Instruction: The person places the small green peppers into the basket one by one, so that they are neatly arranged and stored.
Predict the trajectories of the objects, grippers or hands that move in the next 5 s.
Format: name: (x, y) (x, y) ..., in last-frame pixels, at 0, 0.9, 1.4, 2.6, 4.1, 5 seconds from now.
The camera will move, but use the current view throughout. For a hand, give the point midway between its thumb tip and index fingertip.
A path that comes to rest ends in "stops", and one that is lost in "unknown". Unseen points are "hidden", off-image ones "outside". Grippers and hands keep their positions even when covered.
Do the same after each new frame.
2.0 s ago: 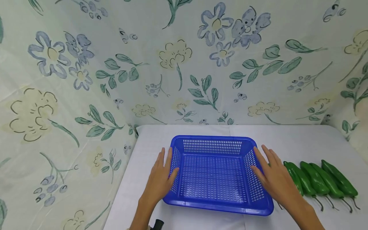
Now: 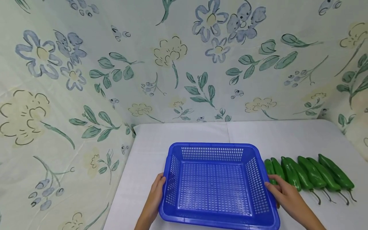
slender green pepper: (270, 171) (270, 171) (270, 171) (270, 177) (275, 162) (266, 157)
right hand: (268, 180) (274, 162) (270, 161) (269, 165) (280, 152) (271, 146)

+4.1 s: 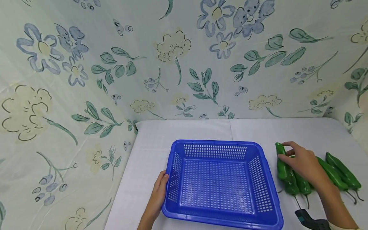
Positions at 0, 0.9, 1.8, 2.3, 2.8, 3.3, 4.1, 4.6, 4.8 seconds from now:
slender green pepper: (282, 162) (274, 158) (273, 155) (261, 154) (245, 156) (231, 160) (213, 165) (200, 169) (197, 168)
right hand: (285, 151) (275, 145) (274, 142) (262, 142) (245, 143) (231, 148) (211, 154) (200, 158) (197, 158)

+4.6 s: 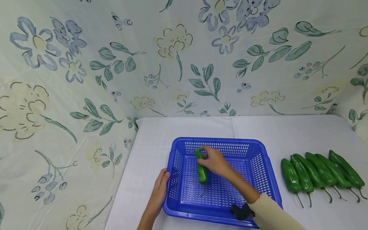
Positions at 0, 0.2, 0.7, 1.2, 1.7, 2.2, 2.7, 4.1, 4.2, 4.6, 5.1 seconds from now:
slender green pepper: (202, 167) (198, 166) (193, 168) (188, 169) (186, 169) (185, 170) (187, 170) stops
right hand: (201, 156) (198, 156) (193, 158) (190, 159) (188, 159) (187, 160) (189, 159) (232, 139) (239, 136) (268, 132) (290, 149)

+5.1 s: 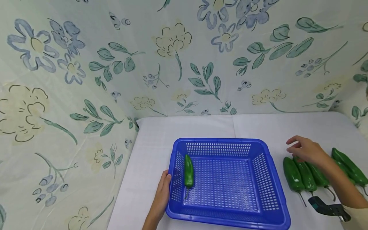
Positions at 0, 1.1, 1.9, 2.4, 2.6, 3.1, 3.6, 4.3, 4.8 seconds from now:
green pepper: (293, 174) (291, 174) (291, 169) (293, 162) (294, 160) (291, 155) (283, 151) (268, 149) (257, 152)
right hand: (292, 147) (289, 162) (290, 157) (293, 150) (294, 148) (291, 142) (282, 138) (267, 136) (254, 139)

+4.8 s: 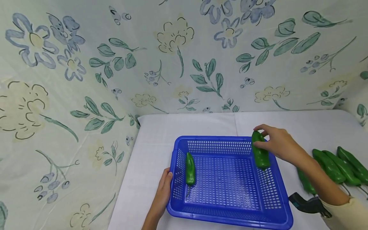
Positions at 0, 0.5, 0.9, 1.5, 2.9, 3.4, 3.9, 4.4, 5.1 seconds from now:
green pepper: (260, 151) (247, 155) (239, 157) (226, 161) (206, 166) (202, 167) (200, 169) stops
right hand: (257, 137) (244, 142) (235, 145) (222, 150) (203, 156) (200, 157) (198, 158) (197, 157) (202, 153)

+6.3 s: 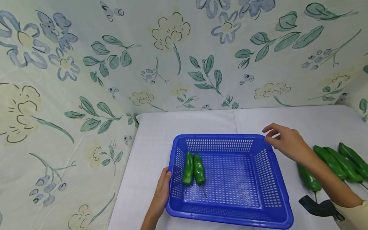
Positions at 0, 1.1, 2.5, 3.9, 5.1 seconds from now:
plump green pepper: (308, 174) hidden (308, 172) (302, 155) (279, 154)

